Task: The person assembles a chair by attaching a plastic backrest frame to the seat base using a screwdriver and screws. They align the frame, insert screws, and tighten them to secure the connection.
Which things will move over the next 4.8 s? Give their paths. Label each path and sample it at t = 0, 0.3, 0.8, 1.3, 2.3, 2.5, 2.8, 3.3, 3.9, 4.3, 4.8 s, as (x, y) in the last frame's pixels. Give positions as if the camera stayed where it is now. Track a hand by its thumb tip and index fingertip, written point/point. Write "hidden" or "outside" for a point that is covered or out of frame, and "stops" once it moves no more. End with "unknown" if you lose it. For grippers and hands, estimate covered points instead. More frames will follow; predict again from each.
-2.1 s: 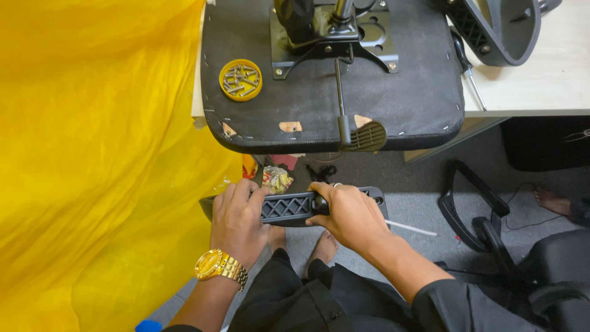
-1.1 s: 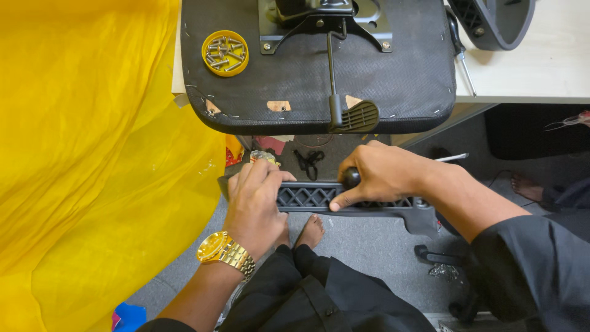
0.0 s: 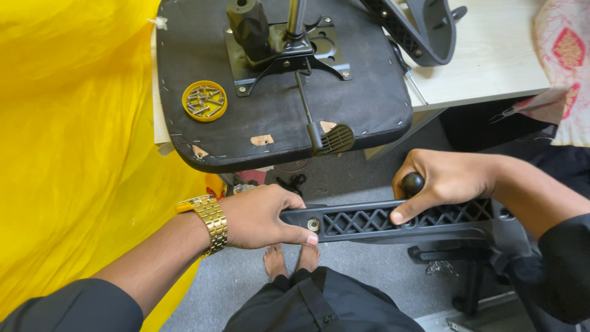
grey plastic armrest frame: (378, 223) (402, 207) (430, 192) (481, 181) (512, 132) (495, 124) (469, 118) (451, 110) (433, 107) (470, 93) (490, 85)
black-handled screwdriver: (413, 183) (437, 158) (453, 141) (503, 144) (551, 138) (536, 133) (543, 118) (541, 110) (516, 113) (549, 103) (557, 88)
left hand: (313, 242)/(295, 233) (334, 240)/(321, 233) (386, 246)/(364, 251) (451, 251)/(421, 259) (467, 223)/(441, 202) (454, 211)/(427, 193) (442, 201)/(416, 184) (426, 190)/(403, 177) (404, 183)/(388, 170) (442, 184)/(434, 166) (481, 174)/(469, 160)
right hand: (389, 225)/(411, 216) (414, 206)/(431, 200) (447, 191)/(462, 178) (501, 198)/(507, 178) (526, 187)/(541, 163) (522, 177)/(526, 152) (517, 169)/(501, 142) (499, 160)/(486, 137) (481, 158)/(463, 136) (513, 151)/(508, 136) (529, 130)/(515, 117)

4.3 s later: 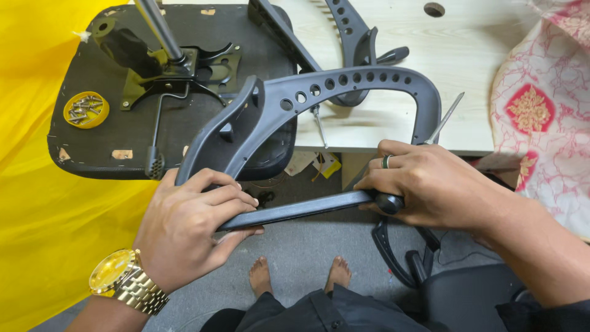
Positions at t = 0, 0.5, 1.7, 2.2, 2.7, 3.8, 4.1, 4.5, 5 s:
grey plastic armrest frame: (313, 140) (365, 133) (347, 64) (365, 51) (372, 51) (395, 45) stops
black-handled screwdriver: (417, 162) (455, 143) (417, 84) (423, 68) (423, 73) (356, 109) (321, 109) (293, 113) (274, 82)
left hand: (254, 234)/(249, 214) (314, 231)/(306, 213) (314, 146)/(304, 136) (337, 132)/(327, 120) (333, 131)/(328, 122) (353, 150)/(342, 127) (331, 175)/(314, 153) (308, 198)/(277, 163) (321, 187)/(294, 167)
right hand: (372, 212)/(370, 193) (418, 188)/(403, 171) (400, 125)/(389, 108) (405, 105)/(402, 92) (408, 105)/(402, 95) (345, 116)/(335, 110) (291, 122)/(290, 117) (251, 124)/(225, 48) (231, 96)/outside

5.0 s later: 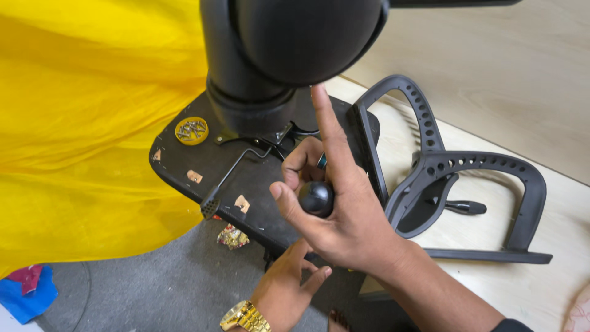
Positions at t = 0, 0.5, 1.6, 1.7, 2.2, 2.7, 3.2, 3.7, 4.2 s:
black-handled screwdriver: (315, 198) (325, 185) (252, 137) (269, 135) (337, 139) (322, 168) (336, 161) (335, 129) (339, 126)
black wheeled chair base: (304, 32) (281, 25) (170, 41) (189, 37) (160, 41) stops
left hand: (328, 273)/(316, 240) (336, 260)/(324, 244) (298, 240)/(303, 232) (301, 238)/(304, 230) (310, 220)/(305, 192) (317, 204)/(316, 200) (306, 219)/(310, 204) (313, 211)/(297, 182) (316, 210)/(292, 178)
right hand: (281, 190)/(324, 89) (282, 180)/(308, 77) (223, 148)/(201, 52) (239, 141)/(225, 49) (305, 128)/(309, 93) (286, 160)/(310, 140) (314, 151)/(333, 137) (316, 121)/(324, 116) (320, 118)/(326, 100)

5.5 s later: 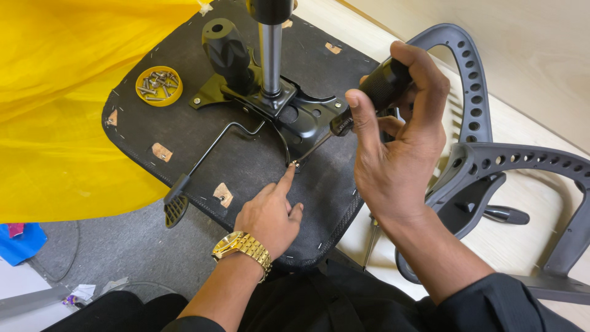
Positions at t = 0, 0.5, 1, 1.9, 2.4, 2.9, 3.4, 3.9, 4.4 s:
black-handled screwdriver: (355, 113) (338, 111) (338, 108) (339, 95) (314, 117) (307, 92) (338, 107) (336, 102) (320, 98)
left hand: (300, 208)/(290, 166) (301, 207)/(289, 165) (301, 203)/(288, 168) (295, 194)/(285, 161) (293, 174)/(286, 162) (299, 167)/(289, 171) (301, 167)/(292, 174) (299, 171)/(294, 174) (295, 172)/(296, 165)
right hand: (347, 95)/(398, 58) (316, 104)/(365, 59) (318, 103)/(367, 55) (322, 73)/(355, 44) (283, 122)/(312, 73) (282, 96)/(280, 30) (313, 101)/(337, 28) (322, 107)/(330, 50) (298, 101)/(300, 46)

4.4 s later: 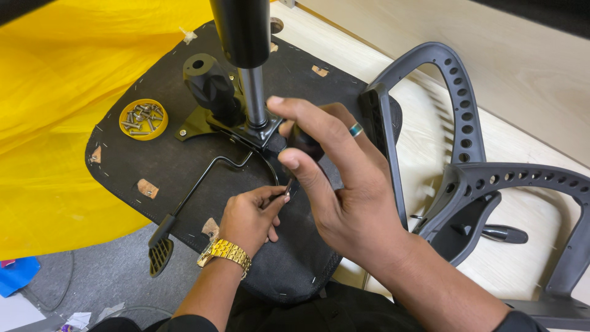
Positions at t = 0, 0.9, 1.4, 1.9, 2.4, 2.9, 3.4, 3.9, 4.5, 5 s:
black-handled screwdriver: (301, 149) (284, 154) (276, 155) (296, 155) (277, 150) (287, 147) (294, 152) (276, 156) (271, 151) (271, 163)
left hand: (288, 199)/(289, 192) (286, 202)/(284, 194) (286, 201)/(287, 197) (286, 205)/(288, 191) (281, 203)/(282, 192) (284, 202)/(284, 197) (286, 202)/(284, 203) (285, 202)/(283, 197) (287, 202)/(283, 203) (284, 203)/(282, 203)
right hand: (280, 152)/(278, 101) (259, 157)/(246, 120) (266, 155)/(252, 132) (274, 151)/(270, 132) (254, 156)/(236, 107) (271, 143)/(258, 120) (285, 136)/(271, 116) (257, 166)/(241, 126) (270, 153)/(249, 120) (264, 159)/(249, 148)

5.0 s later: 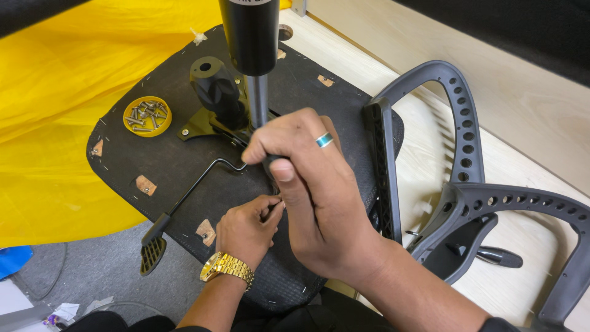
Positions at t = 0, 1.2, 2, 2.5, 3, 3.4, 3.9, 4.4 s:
black-handled screwdriver: (273, 168) (272, 156) (276, 179) (287, 167) (252, 184) (264, 179) (271, 170) (289, 156)
left hand: (283, 207)/(281, 207) (284, 205)/(281, 207) (280, 211)/(272, 218) (283, 208)/(279, 199) (273, 214)/(265, 225) (277, 212)/(266, 223) (280, 208)/(265, 215) (283, 207)/(279, 196)
right hand: (266, 164)/(253, 152) (270, 163)/(254, 128) (254, 183)/(249, 156) (265, 173)/(258, 142) (252, 191)/(225, 167) (246, 188)/(230, 155) (249, 180)/(245, 148) (283, 162)/(267, 128)

